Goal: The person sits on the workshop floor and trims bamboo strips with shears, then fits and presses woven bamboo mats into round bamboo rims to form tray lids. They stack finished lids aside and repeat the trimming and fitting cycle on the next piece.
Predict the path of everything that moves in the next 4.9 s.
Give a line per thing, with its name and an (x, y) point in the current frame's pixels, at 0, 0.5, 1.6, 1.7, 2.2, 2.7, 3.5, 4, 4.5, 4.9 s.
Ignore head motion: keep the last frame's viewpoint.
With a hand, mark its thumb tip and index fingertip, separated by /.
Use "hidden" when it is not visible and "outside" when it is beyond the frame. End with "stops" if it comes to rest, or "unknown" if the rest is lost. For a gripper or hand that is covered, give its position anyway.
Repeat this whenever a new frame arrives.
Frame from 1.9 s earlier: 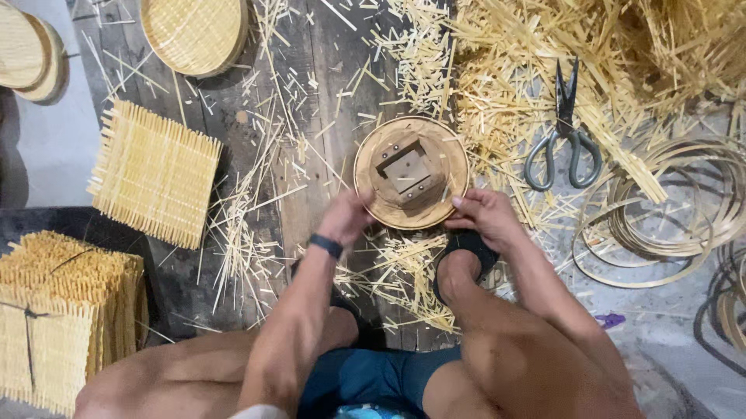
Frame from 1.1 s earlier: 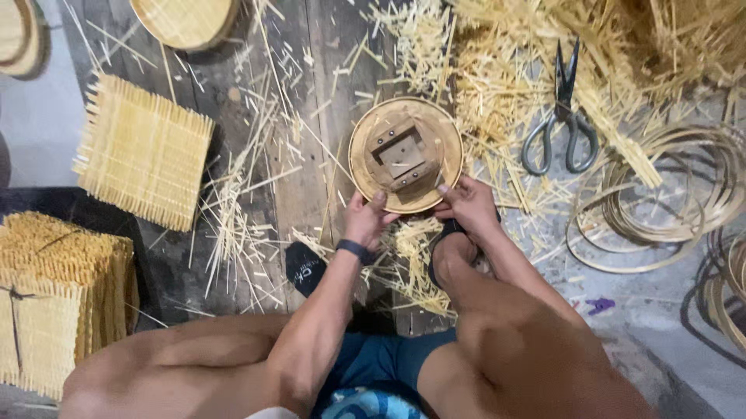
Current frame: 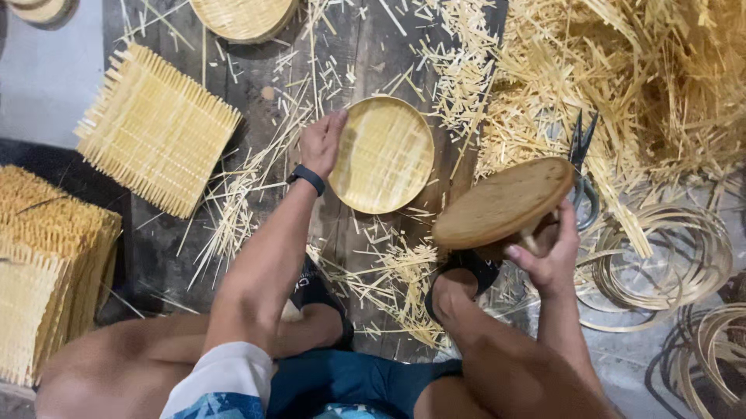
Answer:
round wooden mold with handle: (506, 209) (514, 215) (412, 161) (408, 164) (412, 173) (411, 166) (409, 162) (415, 166) stops
round woven bamboo tray lid: (380, 155) (396, 99) outside outside outside outside outside outside outside outside
left hand: (342, 115)/(338, 135) (374, 169)/(394, 146) (316, 16)/outside outside outside outside (273, 47)/(272, 22) outside outside outside/(212, 1)
right hand: (511, 250)/(546, 193) (518, 250)/(552, 206) (402, 212)/(408, 146) (394, 218)/(397, 154) (388, 217)/(395, 164) (396, 217)/(394, 156) (399, 205)/(396, 141) (398, 124)/(393, 62) outside outside

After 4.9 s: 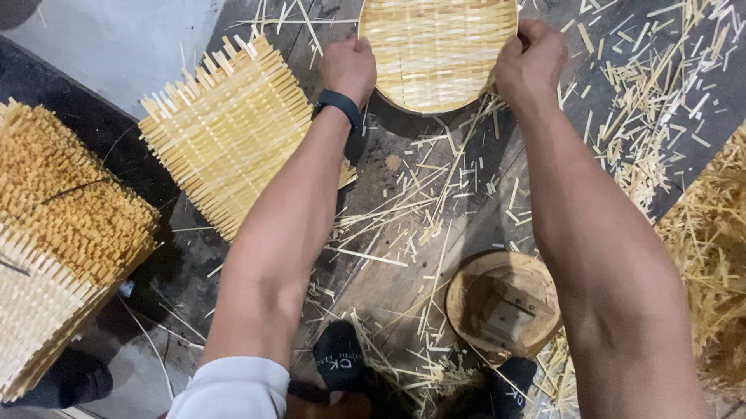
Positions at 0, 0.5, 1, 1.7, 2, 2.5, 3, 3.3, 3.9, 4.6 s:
round wooden mold with handle: (505, 305) (505, 305) (490, 290) hidden hidden hidden hidden hidden hidden hidden
round woven bamboo tray lid: (437, 41) (427, 77) stops
woven bamboo mat: (237, 134) (251, 136) (354, 218) (551, 375) (541, 354) (543, 367) stops
left hand: (370, 26)/(366, 35) (304, 198)/(285, 167) unknown
right hand: (507, 21)/(508, 12) (599, 404)/(616, 370) (476, 310)/(527, 266) (560, 342)/(543, 322) (536, 329)/(543, 317) outside outside (627, 410)/(612, 408) outside outside

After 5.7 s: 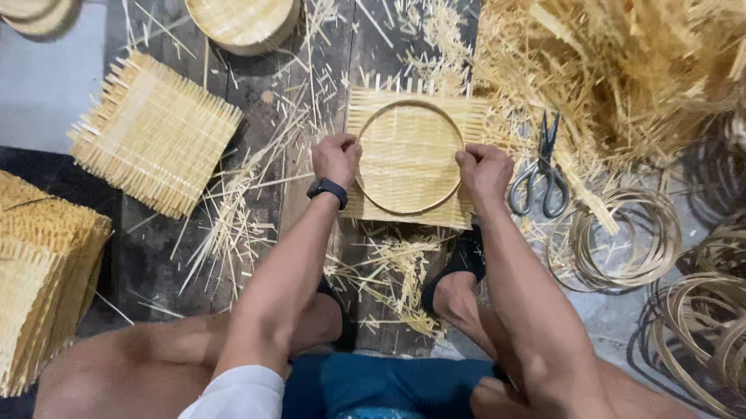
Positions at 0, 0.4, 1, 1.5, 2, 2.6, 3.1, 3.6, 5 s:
round wooden mold with handle: hidden hidden hidden hidden hidden hidden hidden (396, 159) (425, 181)
woven bamboo mat: (411, 155) (411, 155) (411, 155) (425, 143) (411, 153) (412, 154) (419, 165) (411, 164) (433, 177)
dark metal shears: (542, 169) (542, 169) (542, 169) (542, 169) (542, 169) (542, 169) (542, 169) (542, 164) (483, 190)
left hand: (357, 143)/(353, 138) (357, 146)/(353, 144) (361, 141)/(357, 141) (419, 102)/(420, 103) (422, 99)/(419, 105) (416, 95)/(404, 112) (420, 113)/(406, 114) (370, 205)/(376, 178) (434, 213)/(433, 154)
right hand: (462, 154)/(468, 148) (462, 161)/(465, 154) (456, 154)/(462, 152) (383, 213)/(388, 171) (429, 126)/(436, 105) (438, 95)/(430, 112) (555, 155)/(558, 154) (518, 191)/(548, 176) (491, 209)/(512, 198)

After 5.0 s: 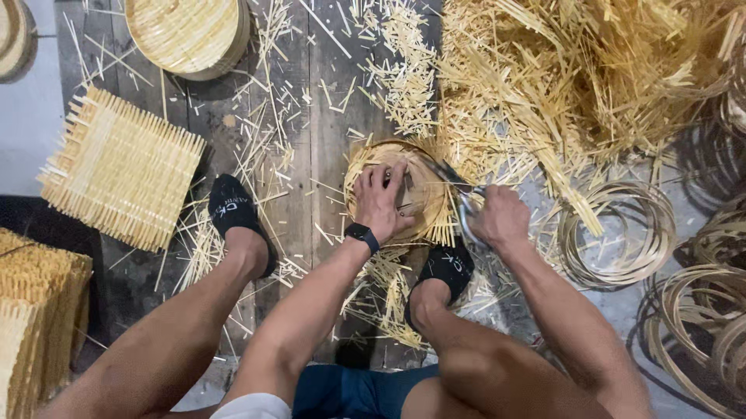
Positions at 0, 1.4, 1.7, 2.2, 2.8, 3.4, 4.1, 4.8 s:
round wooden mold with handle: (399, 190) (393, 200) (394, 202) (395, 197) (387, 200) (390, 197) stops
dark metal shears: (462, 192) (451, 179) (447, 176) (455, 176) (449, 175) (441, 175) (438, 170) (503, 164)
left hand: (411, 221)/(403, 162) (387, 216)/(415, 179) (381, 215)/(420, 190) (400, 230)/(396, 164) (382, 230)/(407, 177) (405, 217)/(396, 162) (398, 235)/(408, 185) (397, 145)/(392, 139)
right hand: (472, 210)/(494, 197) (467, 193)/(485, 182) (464, 193)/(484, 180) (460, 187)/(485, 178) (458, 183)/(475, 175) (456, 193)/(480, 178) (460, 185)/(481, 170) (481, 199)/(495, 184)

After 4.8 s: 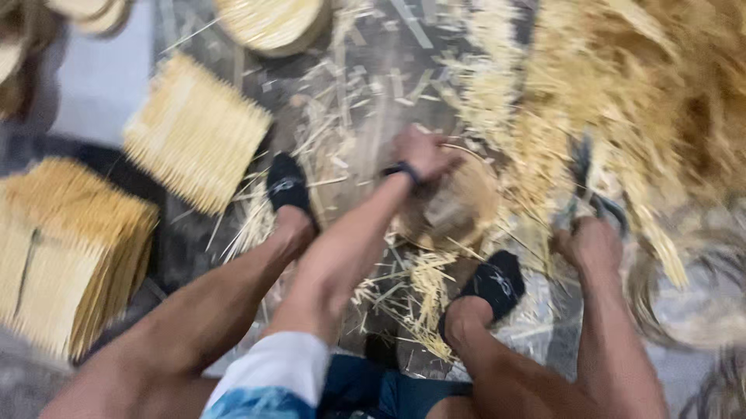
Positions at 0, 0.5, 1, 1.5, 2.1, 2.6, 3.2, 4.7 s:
round wooden mold with handle: (445, 200) (455, 210) (448, 211) (447, 203) (444, 188) (486, 184) (489, 207) (538, 245)
woven bamboo mat: (445, 200) (458, 210) (451, 212) (448, 203) (450, 187) (477, 164) (481, 183) (402, 143)
left hand: (466, 152)/(460, 144) (486, 159)/(477, 154) (433, 180)/(417, 170) (414, 198)/(422, 198) (428, 211)/(431, 209) (452, 186)/(446, 165) (447, 191)/(451, 174) (449, 178)/(447, 157)
right hand: (547, 225)/(567, 212) (500, 198)/(506, 200) (494, 219)/(493, 219) (491, 231)/(483, 235) (472, 221)/(470, 222) (475, 206)/(507, 178) (489, 217)/(477, 206) (563, 277)/(549, 243)

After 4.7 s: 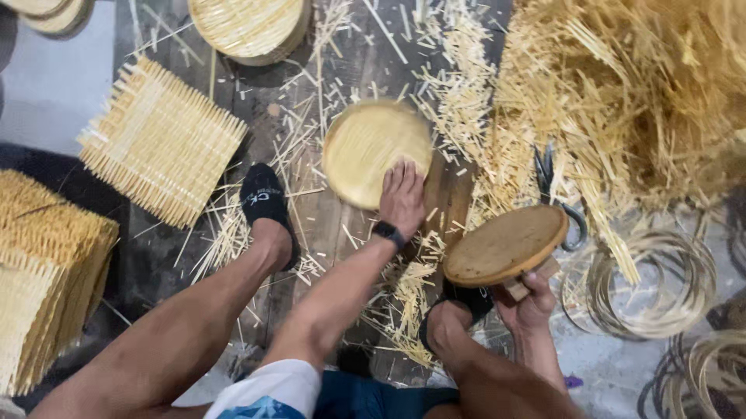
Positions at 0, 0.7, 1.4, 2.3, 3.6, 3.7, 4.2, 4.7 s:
round wooden mold with handle: (507, 248) (500, 259) (414, 190) (411, 200) stops
woven bamboo mat: (377, 154) outside outside (318, 42) (315, 58) (272, 37) (245, 2) outside
dark metal shears: (548, 196) (548, 196) (548, 196) (552, 218) (535, 76) (554, 121) (553, 249) (531, 222)
left hand: (422, 187)/(419, 166) (280, 56)/(283, 32) (371, 153)/(370, 152) (296, 79)/(296, 61) (276, 70)/(263, 59) (255, 71)/(246, 65) (263, 15)/(281, 41) (265, 71)/(240, 39)
right hand: (529, 277)/(516, 246) (526, 280)/(516, 252) (477, 201)/(462, 198) (531, 245)/(538, 234) (520, 91)/(530, 99) (540, 119)/(544, 136) (535, 254)/(556, 263) (500, 241)/(515, 231)

